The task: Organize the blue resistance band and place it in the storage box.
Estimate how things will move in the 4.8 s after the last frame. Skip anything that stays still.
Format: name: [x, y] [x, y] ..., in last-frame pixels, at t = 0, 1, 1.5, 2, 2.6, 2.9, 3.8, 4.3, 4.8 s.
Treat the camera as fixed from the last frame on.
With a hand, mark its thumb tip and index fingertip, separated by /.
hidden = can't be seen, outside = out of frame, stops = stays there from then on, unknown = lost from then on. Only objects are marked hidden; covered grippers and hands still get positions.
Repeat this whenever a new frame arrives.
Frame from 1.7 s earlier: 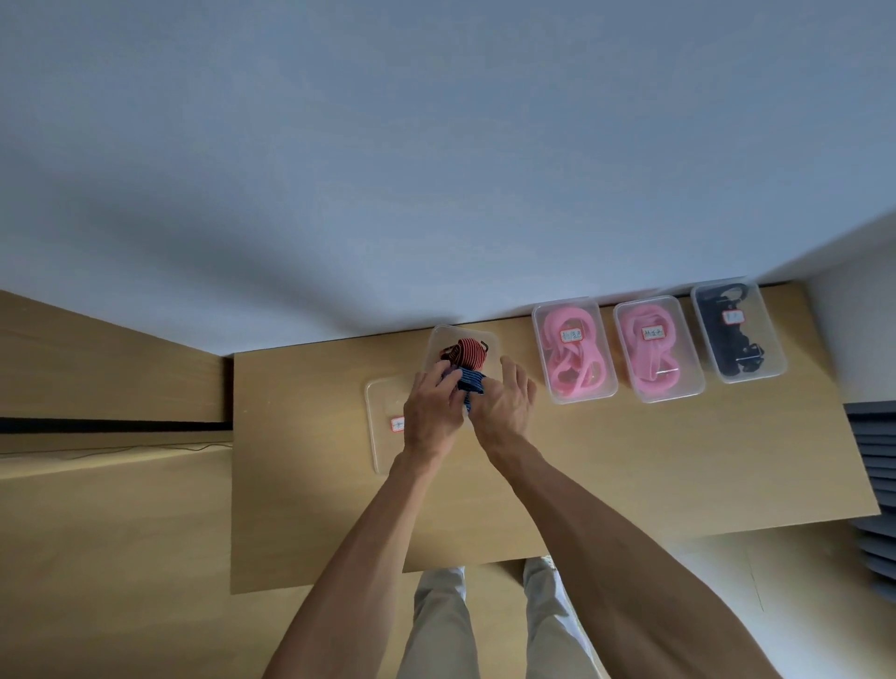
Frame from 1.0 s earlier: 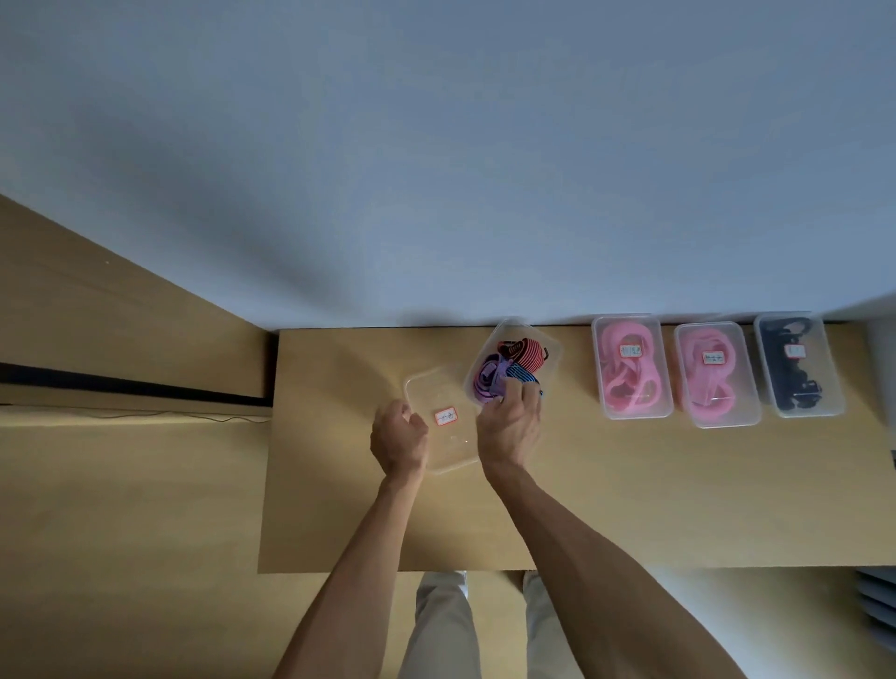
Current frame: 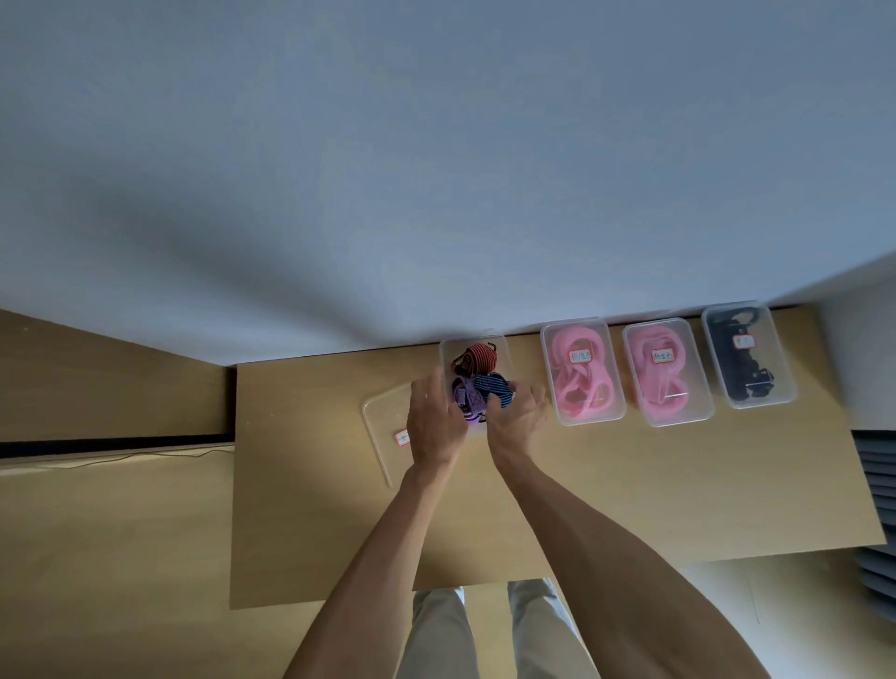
clear storage box with striped bands: [477, 381] [452, 400] [446, 400] [442, 397] [447, 397] [447, 398] [452, 406] stops
clear plastic lid with label: [403, 435] [403, 435] [403, 435] [403, 435] [403, 435] [403, 435] [403, 435] [403, 435] [389, 457]
blue striped resistance band: [493, 388] [478, 399] [469, 394] [461, 395] [450, 404] [448, 402] [460, 411] [472, 401] [472, 401]
left hand: [446, 407]/[446, 377] [490, 412]/[465, 396] [451, 399]/[438, 384] [417, 403]/[416, 376] [418, 395]/[420, 358] [413, 398]/[413, 360] [414, 408]/[421, 415] [378, 421]/[386, 408] [370, 462]/[370, 463]
right hand: [498, 403]/[507, 394] [500, 415]/[492, 400] [481, 396]/[485, 404] [463, 392]/[476, 395] [464, 419]/[456, 396] [457, 415]/[457, 388] [483, 426]/[489, 413] [496, 438]/[498, 422] [429, 467]/[421, 465]

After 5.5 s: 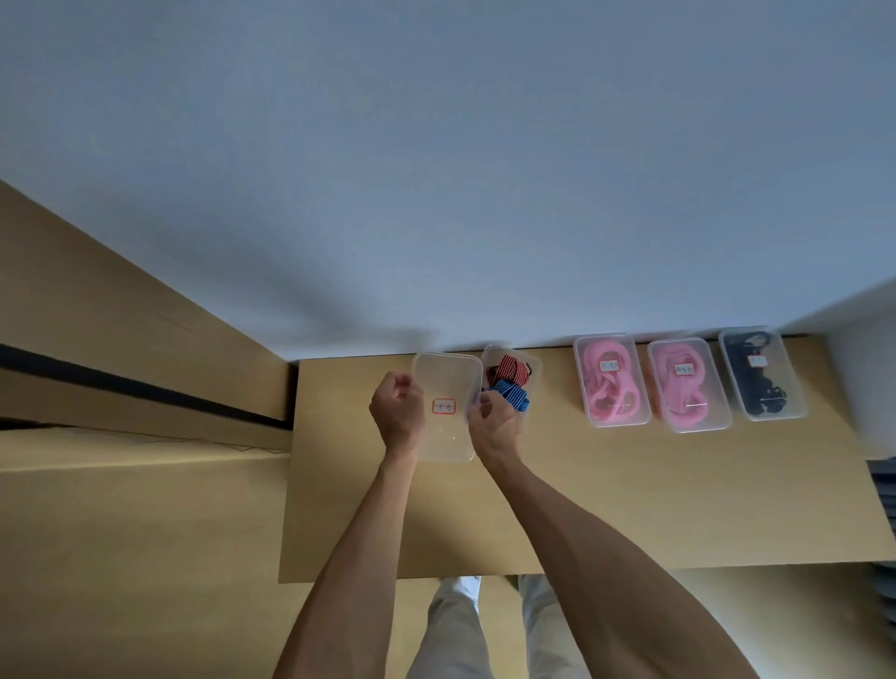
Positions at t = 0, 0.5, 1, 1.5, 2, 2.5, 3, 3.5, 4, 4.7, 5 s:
clear storage box with striped bands: [508, 386] [508, 386] [508, 386] [508, 386] [516, 387] [518, 383] [518, 383] [529, 382] [532, 390] stops
clear plastic lid with label: [444, 406] [505, 398] [514, 385] [513, 395] [514, 393] [514, 390] [515, 391] [522, 387] [525, 391] stops
left hand: [413, 390]/[421, 385] [469, 388]/[477, 391] [461, 392]/[471, 399] [476, 388]/[483, 386] [480, 392]/[488, 388] [513, 386]/[506, 366] [508, 393]/[501, 364] [497, 381]/[502, 361] [487, 411]/[490, 420] [495, 412]/[496, 414] [495, 415]/[498, 420]
right hand: [478, 402]/[477, 408] [536, 419]/[533, 402] [539, 408]/[542, 393] [548, 409]/[542, 391] [547, 403]/[543, 389] [538, 388]/[529, 382] [528, 399]/[533, 381] [534, 394]/[539, 370] [555, 416]/[554, 419] [553, 416]/[548, 412] [561, 418]/[557, 404]

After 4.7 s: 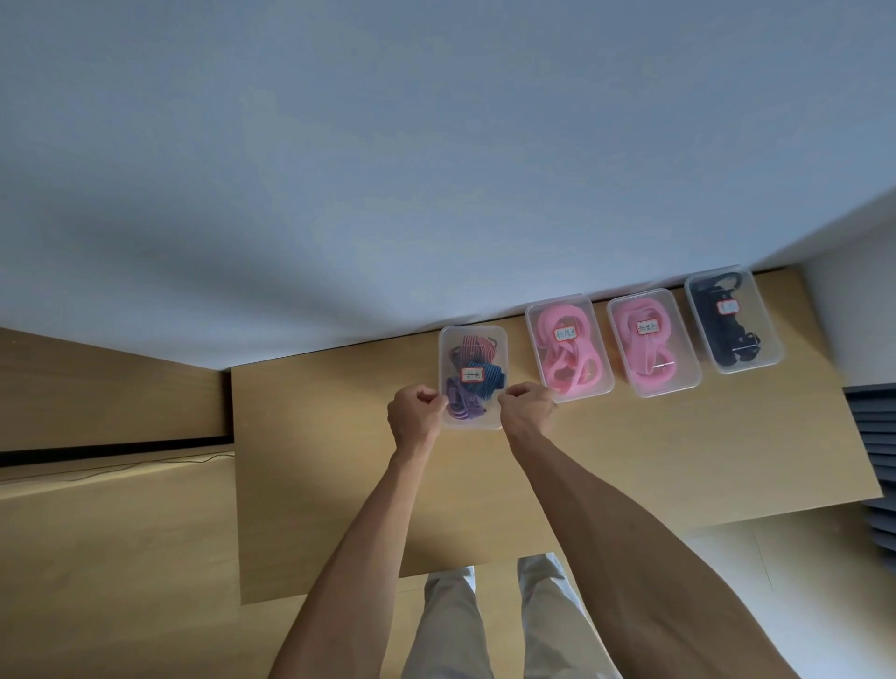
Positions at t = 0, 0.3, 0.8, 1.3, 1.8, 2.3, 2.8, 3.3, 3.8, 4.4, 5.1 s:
clear storage box with striped bands: [473, 378] [474, 380] [472, 378] [473, 377] [473, 369] [471, 366] [472, 366] [471, 364] [479, 365] [502, 360] [499, 360]
clear plastic lid with label: [473, 375] [473, 377] [473, 377] [472, 376] [473, 365] [472, 363] [472, 363] [472, 363] [479, 363] [501, 358] [500, 356]
blue striped resistance band: [486, 379] [486, 379] [486, 379] [486, 379] [486, 369] [484, 370] [484, 368] [484, 368] [489, 369] [517, 362] [515, 361]
left hand: [441, 402]/[443, 405] [442, 406]/[445, 412] [445, 394]/[447, 397] [457, 406]/[451, 404] [459, 421]/[454, 422] [464, 397]/[459, 374] [480, 402]/[468, 362] [472, 409]/[464, 358] [482, 410]/[478, 365] [521, 388]/[509, 352] [613, 378]/[607, 334]
right hand: [506, 398]/[500, 394] [514, 400]/[510, 384] [515, 397]/[508, 384] [517, 396]/[509, 384] [517, 407]/[511, 366] [494, 399]/[494, 381] [493, 404]/[486, 367] [498, 405]/[487, 358] [499, 408]/[491, 367] [555, 383]/[556, 340] [669, 387]/[659, 326]

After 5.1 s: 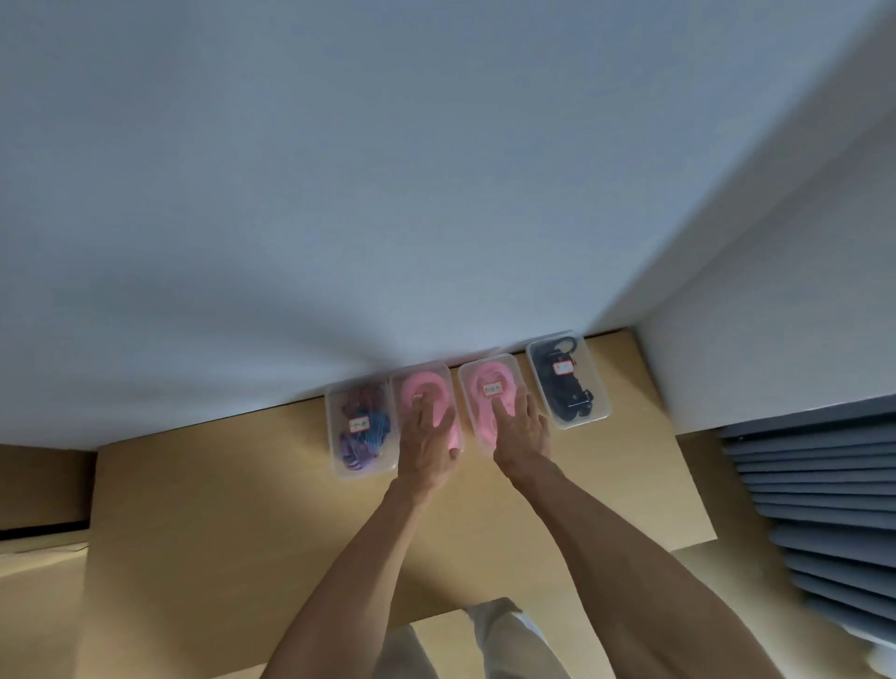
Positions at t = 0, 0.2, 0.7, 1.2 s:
left hand: [455, 440]/[451, 398] [465, 438]/[459, 399] [480, 429]/[475, 396] [493, 419]/[495, 386]
right hand: [508, 446]/[497, 390] [525, 456]/[504, 400] [526, 421]/[520, 387] [529, 423]/[530, 391]

